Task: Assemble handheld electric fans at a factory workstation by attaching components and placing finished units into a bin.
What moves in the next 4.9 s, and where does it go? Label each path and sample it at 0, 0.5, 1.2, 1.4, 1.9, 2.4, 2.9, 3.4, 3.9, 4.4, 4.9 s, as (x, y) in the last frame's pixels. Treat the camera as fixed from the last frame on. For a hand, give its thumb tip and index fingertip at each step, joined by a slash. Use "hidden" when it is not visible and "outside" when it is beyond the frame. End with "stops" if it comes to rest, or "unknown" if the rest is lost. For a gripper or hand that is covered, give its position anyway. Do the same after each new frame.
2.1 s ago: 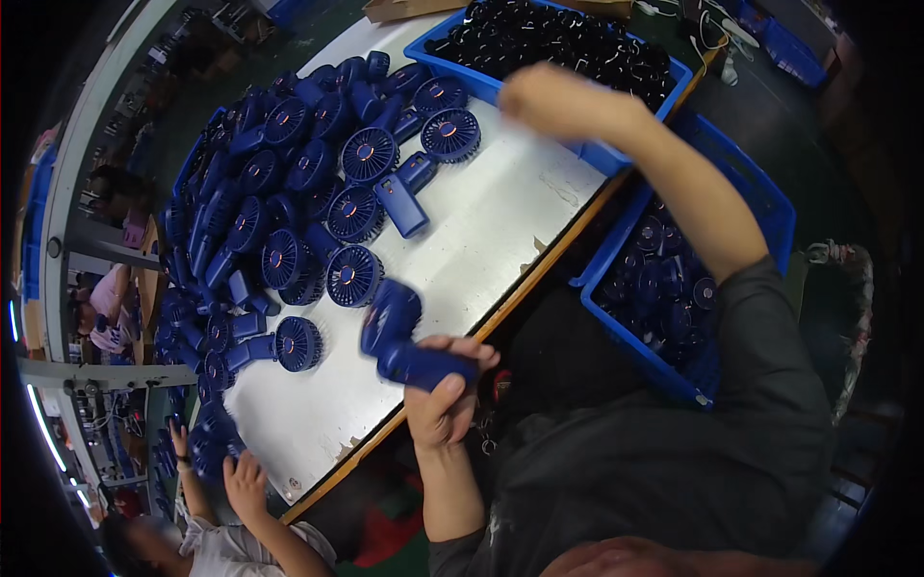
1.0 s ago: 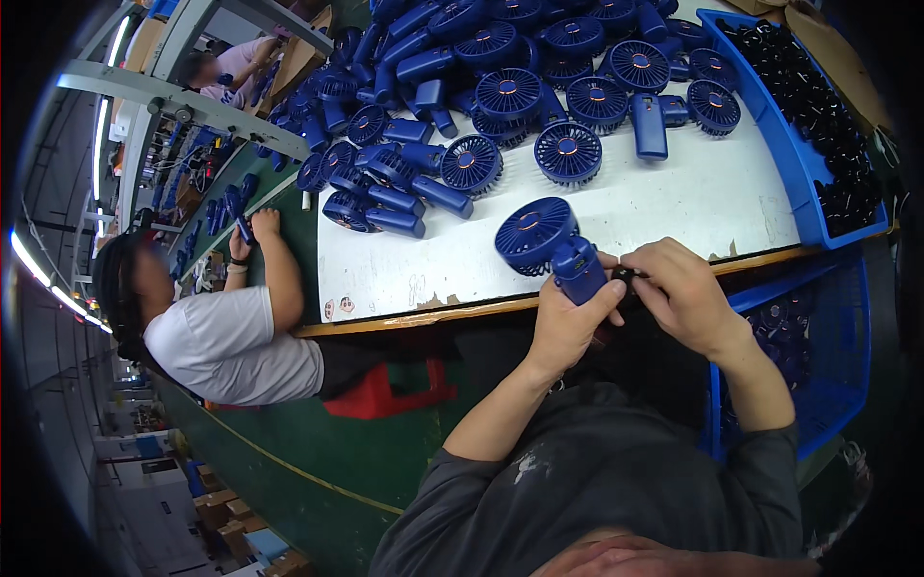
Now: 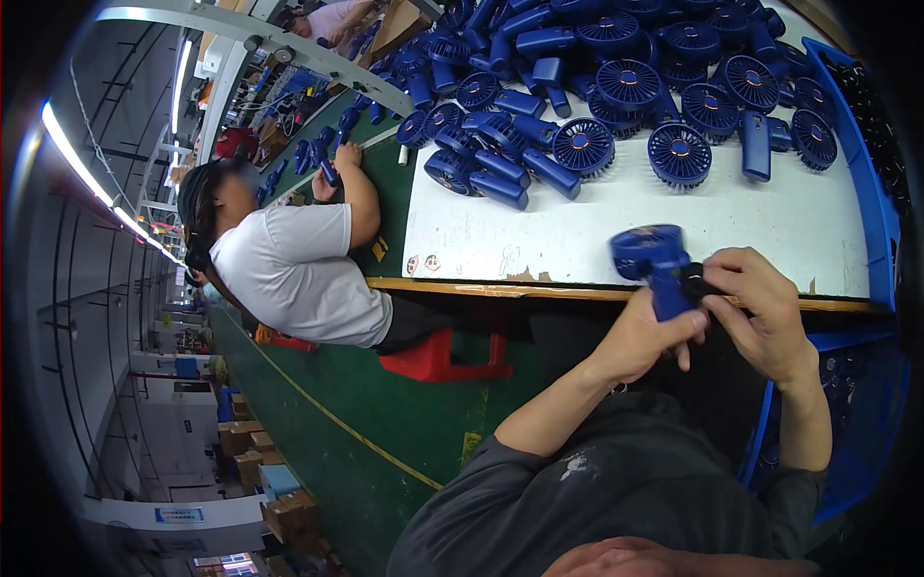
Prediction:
blue handheld fan: (658, 265) (665, 273) (824, 382) (823, 394) hidden hidden hidden hidden hidden hidden hidden
blue handheld fan: (471, 179) (471, 179) (471, 179) (471, 179) (475, 205) (638, 331) (623, 278) (661, 254) (641, 265) (650, 274) (841, 366)
small black plastic cover: hidden hidden hidden hidden hidden hidden hidden (749, 281) (694, 302) hidden hidden
left hand: (697, 314)/(703, 304) (654, 275)/(697, 272) (490, 164)/(436, 143) (480, 140)/(429, 128) (464, 180)/(429, 165) (634, 268)/(668, 266) (665, 358)/(671, 329) (717, 298)/(716, 264) (687, 310)/(693, 288) (644, 275)/(688, 274) (452, 138)/(420, 148)
right hand: (716, 300)/(714, 275) (684, 329)/(679, 273) (813, 399)/(829, 390) (813, 408)/(829, 403) (775, 362)/(783, 338) (636, 402)/(653, 371) (881, 183)/(881, 174) (748, 307)/(750, 255) (715, 324)/(710, 286) (670, 329)/(665, 269) (814, 377)/(829, 363)

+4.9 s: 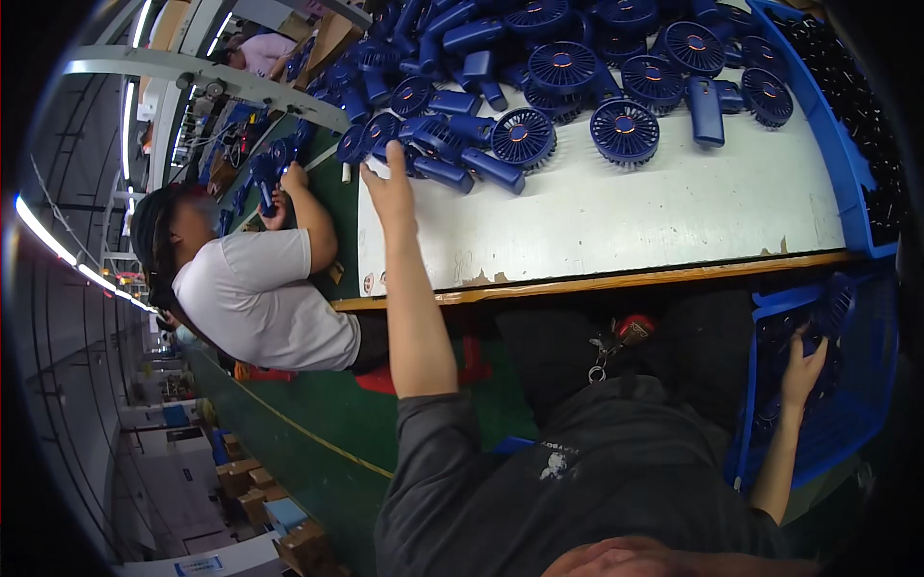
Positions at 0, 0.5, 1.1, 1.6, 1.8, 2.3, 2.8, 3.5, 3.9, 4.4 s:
blue handheld fan: (420, 164) (532, 227) (609, 268) (586, 252) (595, 242) (598, 241) (589, 235) (640, 257) (826, 321) hidden
blue handheld fan: (462, 151) (462, 151) (462, 151) (462, 151) (462, 151) (462, 151) (462, 151) (462, 151) (461, 151) (632, 258)
left hand: (394, 143)/(364, 157) (543, 215)/(469, 171) (602, 300)/(672, 257) (638, 313)/(643, 259) (646, 303)/(651, 265) (654, 291)/(651, 268) (659, 285)/(650, 250) (686, 302)/(669, 240) (439, 126)/(409, 136) (640, 249)/(579, 178)
right hand: (799, 335)/(813, 319) (733, 322)/(745, 282) (621, 340)/(642, 307) (853, 144)/(849, 142) (871, 151)/(868, 138) (848, 128)/(842, 116) (684, 295)/(683, 272) (653, 307)/(675, 256) (808, 339)/(824, 332) (672, 346)/(695, 278)

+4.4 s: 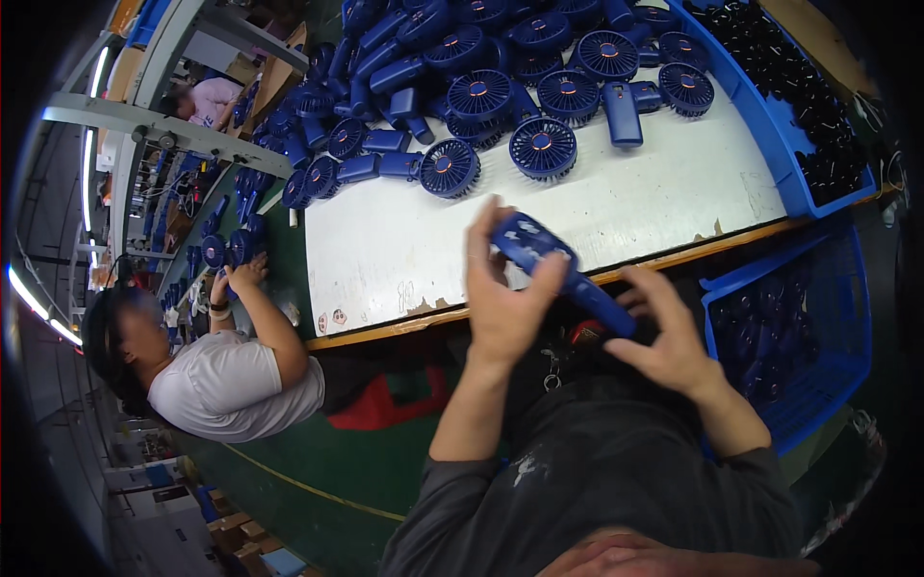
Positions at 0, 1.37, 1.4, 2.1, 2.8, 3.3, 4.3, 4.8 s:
blue handheld fan: (556, 268) (520, 252) (519, 251) (524, 249) (545, 253) (559, 263) (769, 309) hidden
blue handheld fan: hidden (350, 197) (350, 197) (350, 197) (350, 197) (350, 197) (317, 196) (578, 279)
left hand: (560, 258)/(496, 201) (580, 297)/(575, 274) (579, 295)/(575, 272) (584, 286)/(577, 261) (599, 292)/(596, 268) (548, 266)/(587, 249) (343, 186)/(304, 175) (498, 289)/(537, 219)
right hand: (615, 344)/(627, 275) (776, 99)/(785, 106) (777, 98)/(786, 105) (788, 77)/(786, 87) (621, 296)/(613, 266) (585, 315)/(570, 265) (766, 314)/(778, 304) (617, 315)/(617, 275)

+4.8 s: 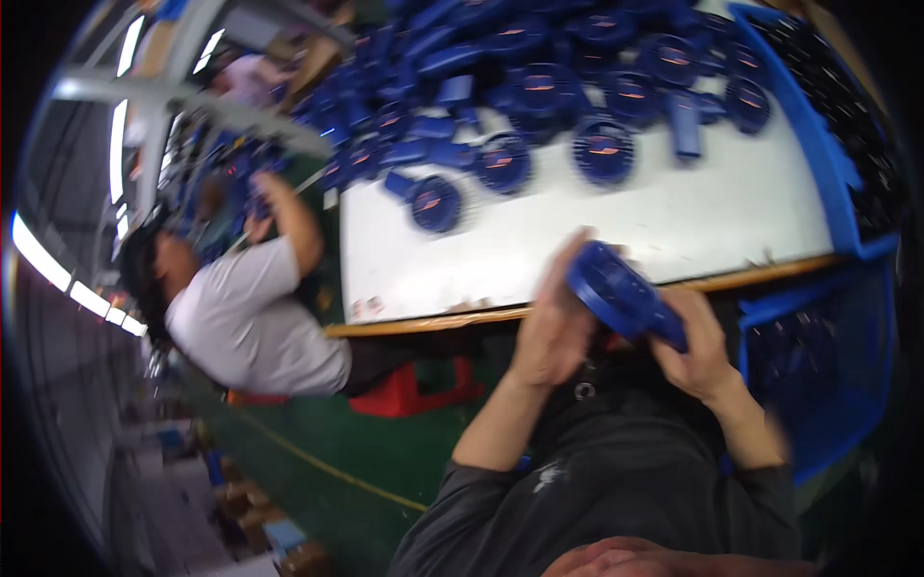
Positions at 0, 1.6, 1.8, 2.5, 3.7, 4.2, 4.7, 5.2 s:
blue handheld fan: (624, 296) (571, 266) (574, 265) (600, 294) hidden hidden hidden hidden
blue handheld fan: (426, 199) (426, 199) (426, 199) (426, 199) (407, 236) (588, 325) (566, 287) (543, 276)
small black plastic cover: hidden (642, 302) (648, 298) (602, 294) hidden hidden hidden hidden
left hand: (548, 306)/(588, 231) (641, 311)/(633, 278) (643, 310)/(635, 278) (570, 290)/(646, 289) (402, 241)/(397, 218) (516, 323)/(561, 258) (606, 350)/(615, 299) (619, 319)/(613, 296)
right hand: (658, 336)/(662, 296) (659, 334)/(660, 316) (661, 323)/(663, 301) (624, 313)/(613, 279) (775, 336)/(797, 310) (627, 379)/(625, 329) (797, 153)/(792, 143) (826, 122)/(819, 105)

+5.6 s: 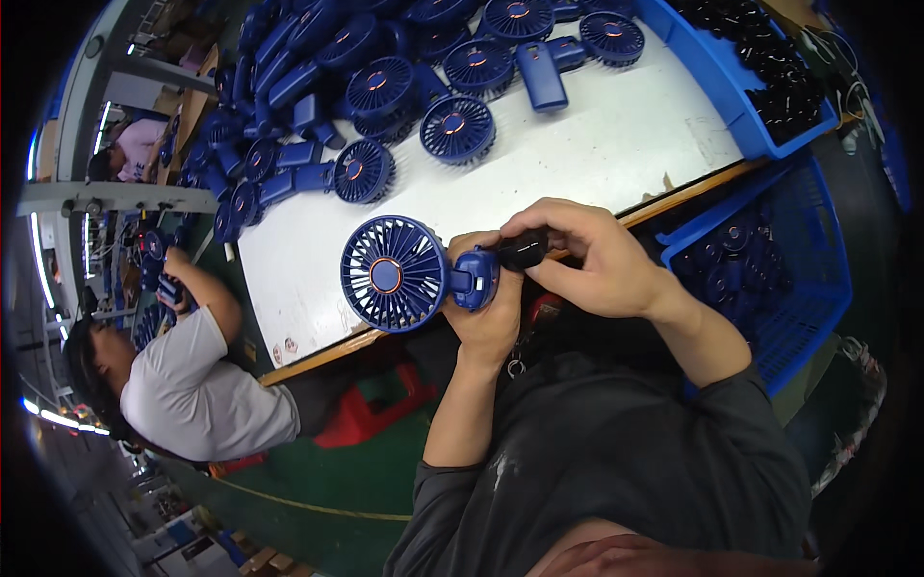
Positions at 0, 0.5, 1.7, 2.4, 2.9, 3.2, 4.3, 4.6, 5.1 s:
blue handheld fan: (419, 276) (481, 263) (747, 247) hidden hidden hidden hidden hidden hidden
blue handheld fan: (349, 173) (349, 173) (370, 189) (514, 242) (456, 250) (456, 243) (457, 256) (499, 254) (556, 245)
small black plastic cover: (523, 250) (478, 269) hidden hidden hidden hidden hidden hidden hidden
small black plastic cover: hidden hidden hidden hidden hidden hidden (541, 240) (497, 260) hidden
left hand: (523, 256)/(497, 237) (528, 299)/(547, 277) (369, 232)/(343, 204) (493, 267)/(567, 222) (525, 317)/(520, 284) (528, 298)/(519, 274) (546, 279)/(531, 258) (537, 297)/(558, 274) (592, 284)/(558, 219)
right hand: (532, 263)/(513, 234) (507, 277)/(487, 253) (736, 264)/(752, 252) (547, 321)/(553, 273) (740, 48)/(743, 40) (742, 43)/(744, 37) (548, 260)/(551, 255) (534, 272)/(510, 243) (559, 299)/(561, 234)

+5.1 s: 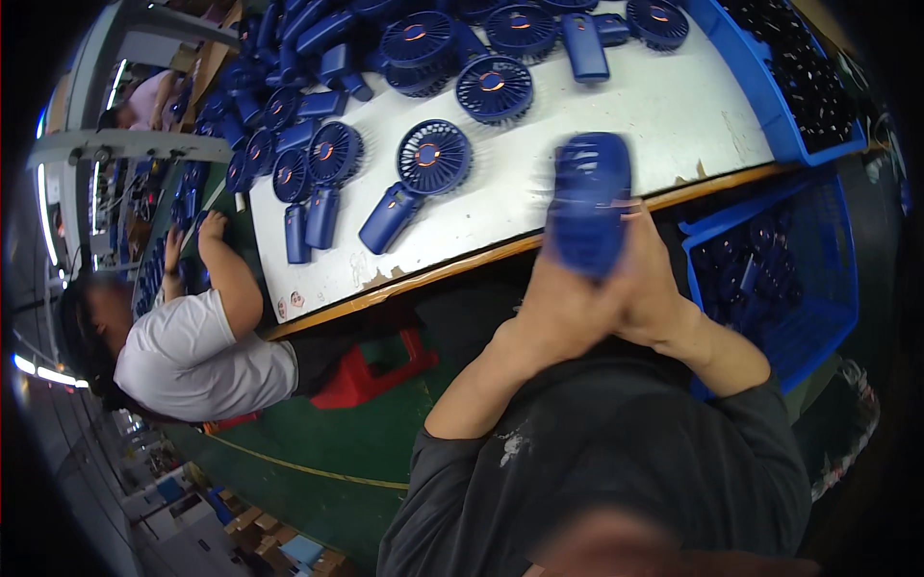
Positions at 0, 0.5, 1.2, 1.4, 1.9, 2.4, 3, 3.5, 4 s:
blue handheld fan: (589, 216) (770, 261) hidden hidden hidden hidden hidden hidden hidden
blue handheld fan: (419, 176) (426, 171) (559, 216) (565, 203) (492, 211) (521, 182) (524, 208) (626, 191) (771, 253)
small black plastic cover: hidden hidden hidden hidden hidden (637, 181) (524, 212) hidden hidden
left hand: (626, 258)/(596, 189) (434, 204)/(388, 156) (524, 202)/(594, 197) (587, 267)/(604, 213) (552, 274)/(548, 219) (590, 215)/(577, 181) (540, 244)/(580, 231) (617, 256)/(566, 164) (345, 206)/(302, 185)
right hand: (587, 271)/(597, 205) (763, 274)/(775, 271) (568, 303)/(584, 262) (693, 163)/(692, 152) (772, 72)/(765, 59) (672, 172)/(648, 148) (559, 227)/(535, 195) (596, 274)/(600, 228) (765, 265)/(784, 259)

